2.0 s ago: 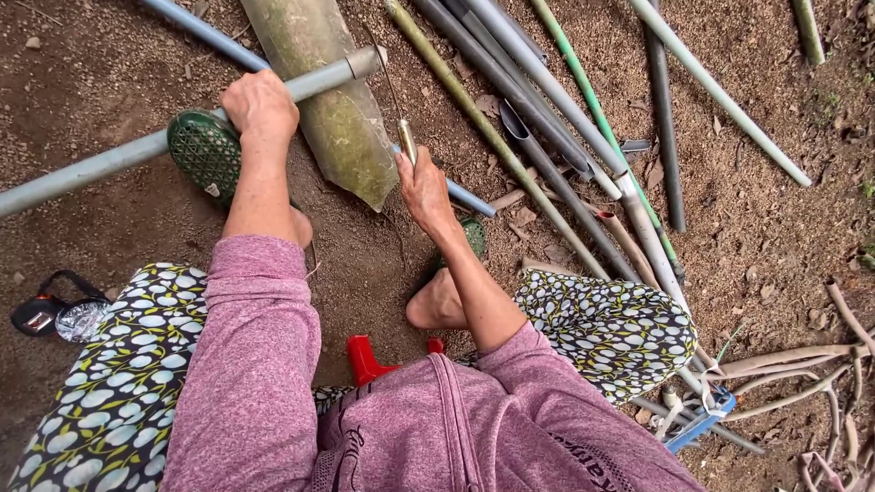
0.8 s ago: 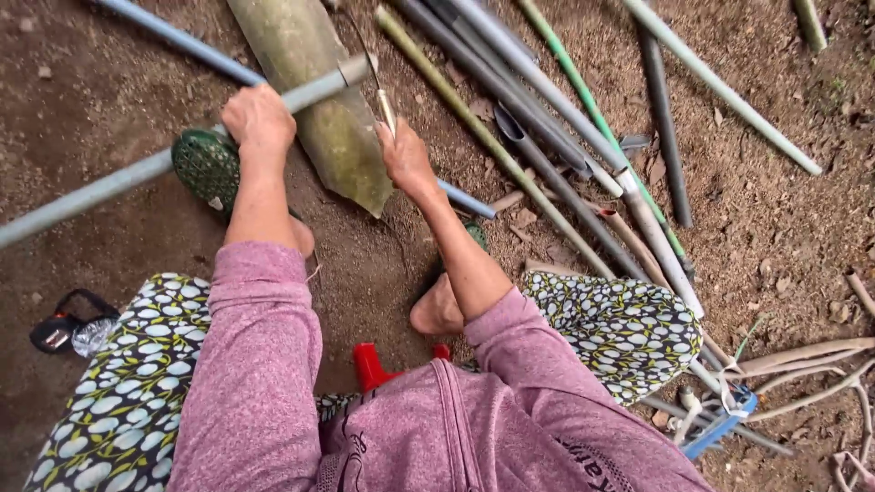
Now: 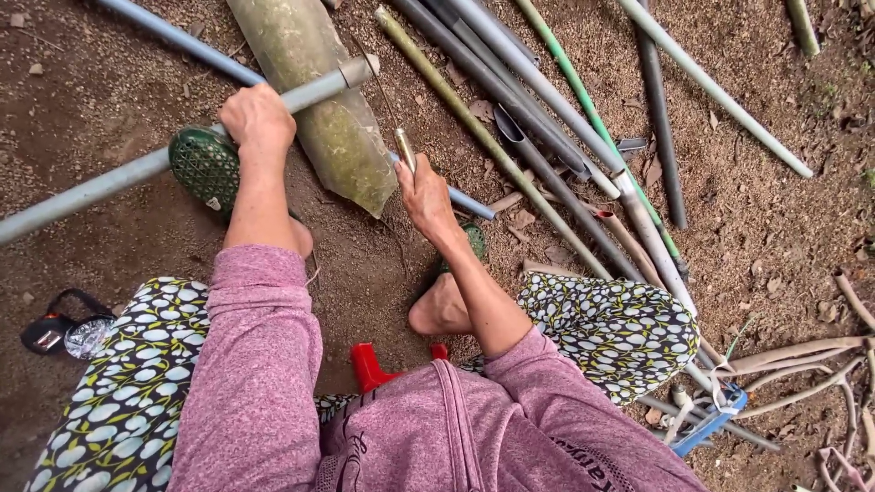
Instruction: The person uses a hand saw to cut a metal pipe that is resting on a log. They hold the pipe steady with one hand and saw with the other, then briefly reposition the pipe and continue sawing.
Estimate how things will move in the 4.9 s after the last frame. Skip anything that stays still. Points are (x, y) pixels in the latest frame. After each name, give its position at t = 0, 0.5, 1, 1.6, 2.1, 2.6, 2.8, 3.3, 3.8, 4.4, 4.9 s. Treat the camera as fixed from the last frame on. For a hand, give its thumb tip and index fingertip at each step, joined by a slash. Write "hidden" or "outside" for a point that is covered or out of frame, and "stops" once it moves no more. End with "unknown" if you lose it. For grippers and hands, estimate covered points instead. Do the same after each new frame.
curved hand saw with metal handle: (402, 138) (398, 132) (391, 115) (382, 94) (400, 133) (380, 100) (396, 127) (381, 105) (398, 129) (381, 100) (395, 131)
right hand: (404, 165)/(404, 171) (402, 160)/(401, 160) (392, 146)/(393, 154) (378, 123)/(386, 130) (399, 158)/(403, 167) (380, 125)/(389, 135) (400, 155)/(401, 167) (381, 129)/(389, 139) (401, 156)/(404, 169) (382, 127)/(387, 138) (396, 158)/(400, 169)

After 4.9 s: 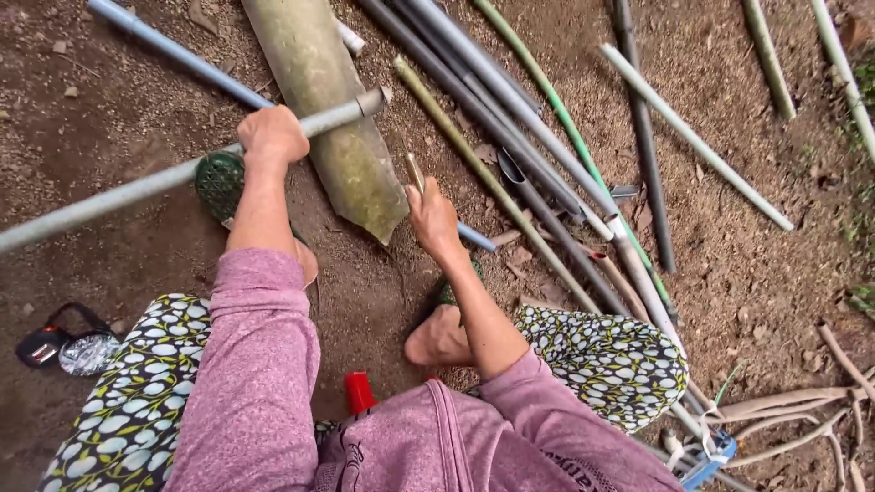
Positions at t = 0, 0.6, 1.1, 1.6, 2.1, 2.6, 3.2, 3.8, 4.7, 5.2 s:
curved hand saw with metal handle: (412, 163) (401, 134) (410, 158) (396, 121) (418, 124) (418, 174) (416, 174) (400, 138) (407, 153) (396, 136)
left hand: (295, 141)/(286, 139) (295, 141)/(289, 134) (295, 140)/(286, 137) (292, 143)/(287, 136) (293, 140)/(281, 119) (296, 141)/(286, 141) stops
right hand: (411, 187)/(413, 197) (402, 158)/(404, 163) (408, 183)/(412, 192) (394, 145)/(401, 156) (416, 154)/(416, 156) (419, 198)/(420, 207) (417, 200)/(418, 207) (400, 161)/(403, 170) (412, 176)/(413, 183) (395, 159)/(402, 169)

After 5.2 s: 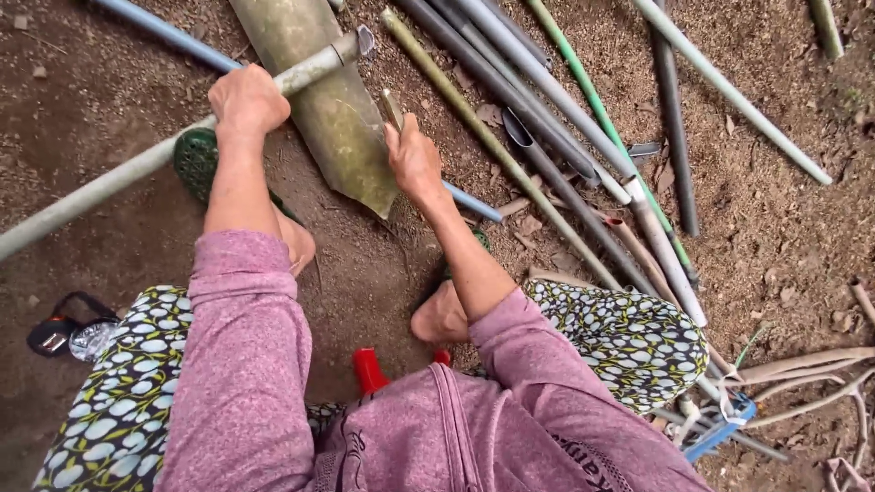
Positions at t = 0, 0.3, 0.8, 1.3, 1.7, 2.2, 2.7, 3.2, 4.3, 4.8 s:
long grey pipe with end fitting: (159, 153) (157, 146) (153, 139) (157, 141) (153, 145) (154, 142) (147, 163) (143, 186) (141, 182) (145, 179)
curved hand saw with metal handle: (388, 100) (388, 96) (390, 103) (387, 97) (376, 78) (376, 67) (426, 75) (436, 149) (430, 137) (425, 143)
left hand: (266, 105)/(264, 109) (261, 102)/(262, 105) (259, 100)/(258, 100) (261, 99)/(257, 98) (256, 94)/(254, 94) (259, 90)/(246, 97) (279, 106)/(271, 93) (289, 115)/(277, 93) (279, 126)/(261, 114) (279, 125)/(272, 127)
right hand: (388, 126)/(397, 136) (389, 124)/(396, 134) (398, 134)/(406, 139) (388, 121)/(396, 132) (377, 105)/(386, 114) (377, 95)/(376, 109) (421, 101)/(412, 127) (429, 179)/(428, 189) (427, 163)/(426, 168) (423, 172)/(424, 174)

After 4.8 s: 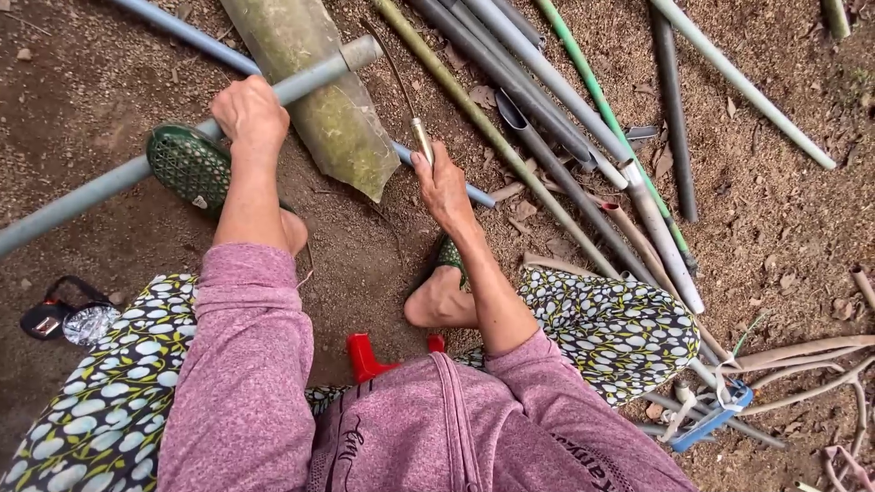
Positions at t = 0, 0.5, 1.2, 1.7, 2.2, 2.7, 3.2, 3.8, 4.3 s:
curved hand saw with metal handle: (418, 127) (415, 125) (411, 124) (403, 111) (414, 131) (396, 99) (410, 125) (409, 101) (392, 87)
left hand: (272, 111)/(265, 114) (277, 114)/(264, 116) (272, 113)/(259, 111) (271, 111)/(257, 106) (272, 111)/(255, 106) (269, 110)/(256, 105) (271, 108)/(258, 101) (265, 95)/(261, 86) (268, 109)/(256, 93)
right hand: (417, 157)/(418, 159) (415, 156)/(416, 159) (413, 154)/(413, 160) (403, 140)/(404, 145) (416, 159)/(414, 164) (395, 126)/(396, 132) (409, 152)/(409, 164) (405, 132)/(409, 142) (392, 114)/(393, 119)

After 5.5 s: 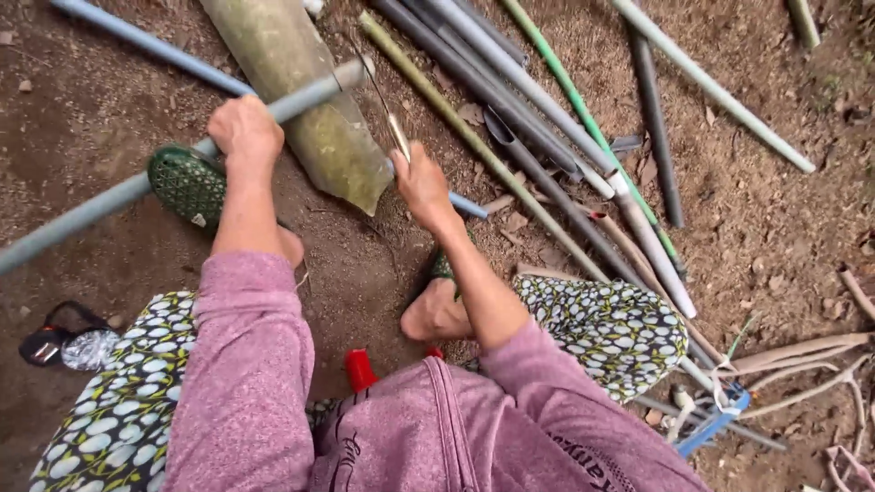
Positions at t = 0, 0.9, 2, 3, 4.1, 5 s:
curved hand saw with metal handle: (395, 124) (387, 109) (391, 118) (375, 90) (405, 142) (381, 104)
right hand: (396, 155)/(396, 169) (388, 135)/(392, 147) (392, 147)/(397, 159) (375, 116)/(377, 126) (406, 170)/(407, 180) (380, 130)/(380, 140)

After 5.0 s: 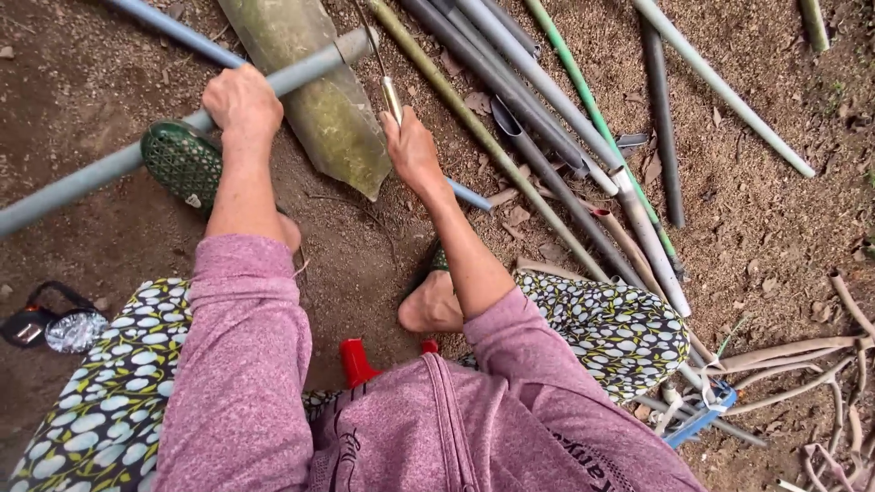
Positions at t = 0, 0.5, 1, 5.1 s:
long grey pipe with end fitting: (133, 156) (131, 154) (125, 190) (173, 165)
curved hand saw with metal handle: (390, 87) (402, 41) (492, 151) (490, 107)
left hand: (265, 102)/(248, 96) (264, 101)/(250, 98) (294, 96)/(267, 66) unknown
right hand: (387, 115)/(386, 126) (391, 67)/(380, 85) (494, 196)/(494, 182) (484, 148)/(494, 133)

